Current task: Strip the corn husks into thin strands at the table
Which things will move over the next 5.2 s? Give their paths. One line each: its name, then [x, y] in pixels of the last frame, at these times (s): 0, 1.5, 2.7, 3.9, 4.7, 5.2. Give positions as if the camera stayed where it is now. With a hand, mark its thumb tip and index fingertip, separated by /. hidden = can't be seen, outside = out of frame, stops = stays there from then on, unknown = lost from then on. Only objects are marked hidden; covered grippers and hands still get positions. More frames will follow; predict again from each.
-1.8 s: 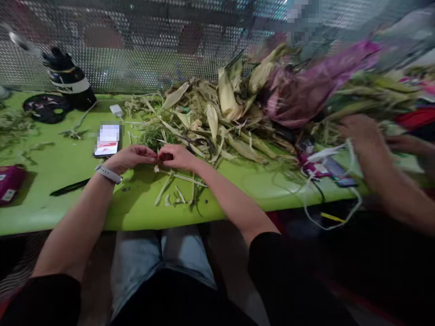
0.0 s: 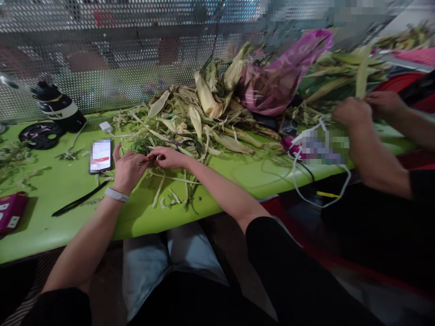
right hand: [154, 164]/[146, 160] [155, 155]/[155, 156] [151, 158]/[153, 158] [156, 157]/[157, 159] [157, 162]/[155, 164] [158, 166]/[157, 167]

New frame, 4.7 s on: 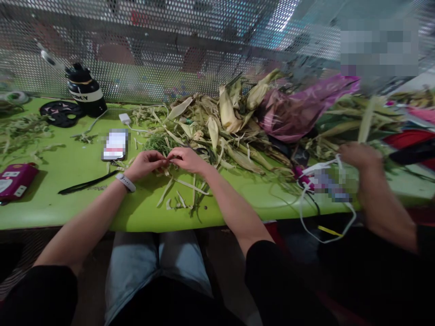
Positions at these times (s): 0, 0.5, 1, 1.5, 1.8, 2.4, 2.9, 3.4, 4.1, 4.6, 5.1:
left hand: [169, 163]/[166, 164] [165, 164]/[166, 159] [165, 165]/[165, 164] [165, 168]/[165, 163] [165, 167]/[165, 161] [163, 166]/[162, 162] [163, 165]/[162, 162] [164, 167]/[163, 165] [159, 168]/[164, 166] [163, 163]/[165, 163] [167, 163]/[167, 162]
right hand: [170, 160]/[167, 162] [170, 164]/[169, 165] [172, 171]/[169, 171] [173, 172]/[170, 172] [173, 161]/[166, 152] [166, 167]/[165, 165] [164, 170]/[165, 165] [167, 169]/[167, 168] [168, 168]/[167, 167] [167, 163]/[166, 159] [167, 164]/[167, 163]

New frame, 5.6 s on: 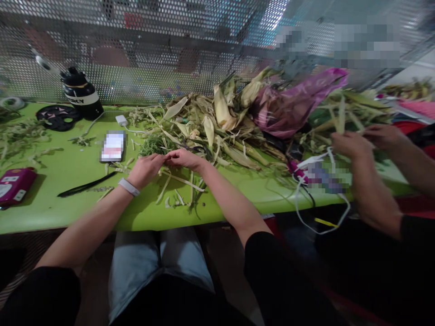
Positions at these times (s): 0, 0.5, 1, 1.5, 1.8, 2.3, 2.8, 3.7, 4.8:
left hand: [164, 162]/[166, 158] [164, 161]/[165, 159] [165, 163]/[163, 162] [168, 170]/[161, 169] [163, 168]/[164, 170] [166, 171]/[162, 169] [163, 169]/[160, 170] [167, 166]/[163, 164] [166, 167]/[164, 165]

